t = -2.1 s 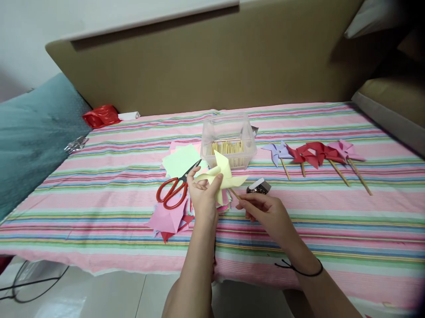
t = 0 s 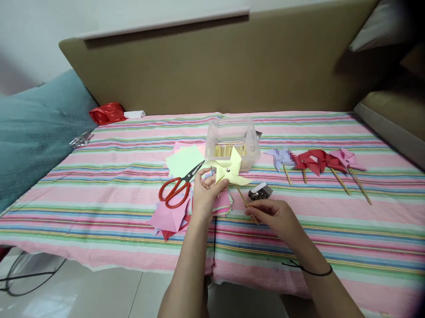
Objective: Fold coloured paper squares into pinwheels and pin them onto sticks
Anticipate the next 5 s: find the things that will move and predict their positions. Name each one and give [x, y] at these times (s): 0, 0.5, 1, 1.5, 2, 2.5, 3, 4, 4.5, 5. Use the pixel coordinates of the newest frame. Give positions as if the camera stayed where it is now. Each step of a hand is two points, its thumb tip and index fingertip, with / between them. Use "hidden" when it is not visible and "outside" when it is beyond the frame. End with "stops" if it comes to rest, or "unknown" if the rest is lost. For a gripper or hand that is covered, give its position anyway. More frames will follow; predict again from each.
yellow paper pinwheel on a stick: [229, 171] [240, 160] [226, 152] [295, 142] [284, 156] stops
pink paper square: [220, 201] [220, 201] [220, 201] [220, 201] [220, 201] [220, 201] [220, 201] [220, 201] [201, 196] [199, 194]
small white printed packet: hidden [208, 190] [208, 190] [208, 190] [208, 190] [208, 190] [205, 192] [179, 181] [185, 181] [188, 181]
left hand: [230, 179]/[211, 171] [247, 183]/[238, 176] [246, 177]/[243, 173] [238, 172]/[232, 169] [226, 168]/[221, 167] [217, 190]/[208, 179] [213, 195]/[210, 191] [187, 177]/[182, 181] [190, 178]/[186, 181] [191, 177]/[187, 183]
right hand: [247, 208]/[244, 208] [247, 201]/[244, 201] [247, 202]/[245, 198] [294, 185]/[292, 185] [293, 188]/[294, 195] [300, 183]/[298, 184] [217, 205]/[214, 205] [217, 208]/[215, 213] [216, 208]/[214, 209] [221, 203]/[217, 206]

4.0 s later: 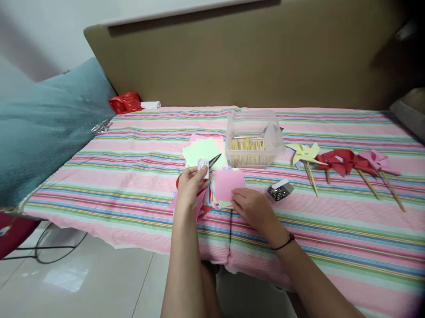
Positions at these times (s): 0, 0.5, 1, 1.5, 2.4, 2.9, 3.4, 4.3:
pink paper square: [228, 184] [229, 183] [229, 180] [264, 164] [269, 181] [267, 179] [271, 184] [269, 184]
small white printed packet: [203, 168] [207, 169] [209, 170] [221, 173] [221, 180] stops
left hand: [209, 166]/[202, 170] [212, 167]/[205, 171] [212, 167]/[206, 172] [226, 177]/[220, 175] [271, 177]/[253, 164] [280, 178]/[258, 166] [281, 180]/[273, 177] [279, 180]/[272, 179]
right hand: [235, 199]/[232, 204] [234, 199]/[231, 200] [239, 195]/[235, 197] [271, 179]/[271, 179] [297, 184]/[291, 184] [305, 183]/[297, 183] [301, 187]/[299, 192] [300, 185]/[298, 187]

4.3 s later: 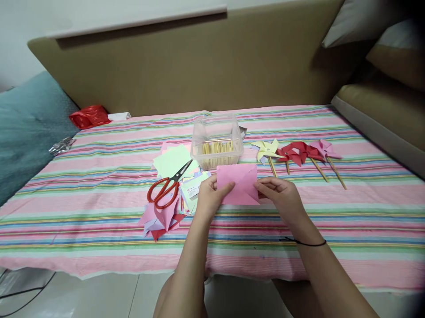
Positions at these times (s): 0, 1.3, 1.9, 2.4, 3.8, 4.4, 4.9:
pink paper square: [237, 185] [237, 186] [237, 188] [232, 185] [237, 205] stops
left hand: [237, 183]/[233, 182] [239, 185]/[236, 181] [240, 187]/[234, 177] [236, 184]/[228, 176] [225, 190]/[235, 193] [236, 194]/[232, 188] [236, 194]/[230, 186]
right hand: [255, 184]/[256, 185] [245, 187]/[248, 188] [241, 190]/[245, 188] [243, 185]/[253, 168] [239, 198]/[244, 173] stops

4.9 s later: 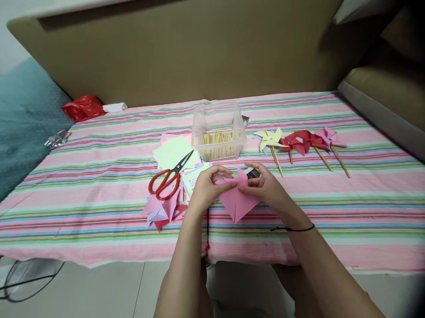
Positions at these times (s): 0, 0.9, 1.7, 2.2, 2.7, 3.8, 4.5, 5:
pink paper square: [238, 194] [240, 182] [236, 183] [239, 181] [236, 184] [237, 182] [238, 180] [241, 177]
left hand: [238, 184]/[232, 176] [243, 176]/[224, 160] [240, 175]/[222, 161] [241, 173]/[226, 163] [239, 174]/[220, 161] [236, 171]/[222, 161] [242, 178]/[224, 165] [230, 169]/[225, 167]
right hand: [239, 187]/[245, 165] [247, 174]/[255, 160] [242, 178]/[253, 160] [245, 175]/[255, 161] [240, 179]/[250, 162] [242, 176]/[252, 161] [243, 176]/[254, 159] [249, 172]/[261, 160]

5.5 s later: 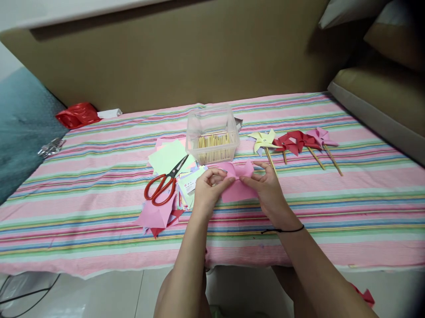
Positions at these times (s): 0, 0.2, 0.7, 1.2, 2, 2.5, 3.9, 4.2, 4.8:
pink paper square: [236, 180] [237, 180] [236, 183] [235, 183] [234, 184] [232, 184] [231, 172] stops
left hand: [235, 179]/[226, 177] [238, 181]/[224, 176] [239, 183]/[226, 176] [238, 183]/[225, 175] [235, 181]/[219, 170] [229, 179]/[210, 171] stops
right hand: [240, 175]/[253, 162] [240, 176]/[252, 162] [238, 179]/[250, 163] [237, 179]/[249, 164] [238, 180]/[249, 162] [242, 173]/[249, 161] [236, 174]/[240, 174] stops

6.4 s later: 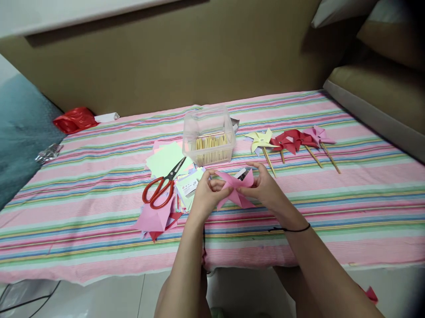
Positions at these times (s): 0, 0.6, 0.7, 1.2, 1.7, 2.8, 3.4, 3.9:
pink paper square: [234, 186] [233, 184] [233, 184] [233, 186] [227, 183] [206, 176] [219, 177] [222, 178]
small metal thumbtack: hidden hidden hidden hidden hidden hidden [247, 173] [235, 177]
left hand: [236, 187]/[221, 176] [233, 183]/[213, 173] [232, 183]/[213, 173] [234, 186]/[217, 174] [225, 181]/[205, 173] [205, 174]/[186, 171] [217, 176]/[196, 172] [221, 177]/[200, 173]
right hand: [236, 188]/[245, 165] [234, 183]/[245, 162] [234, 183]/[245, 162] [233, 185]/[244, 163] [241, 175]/[249, 161] unknown

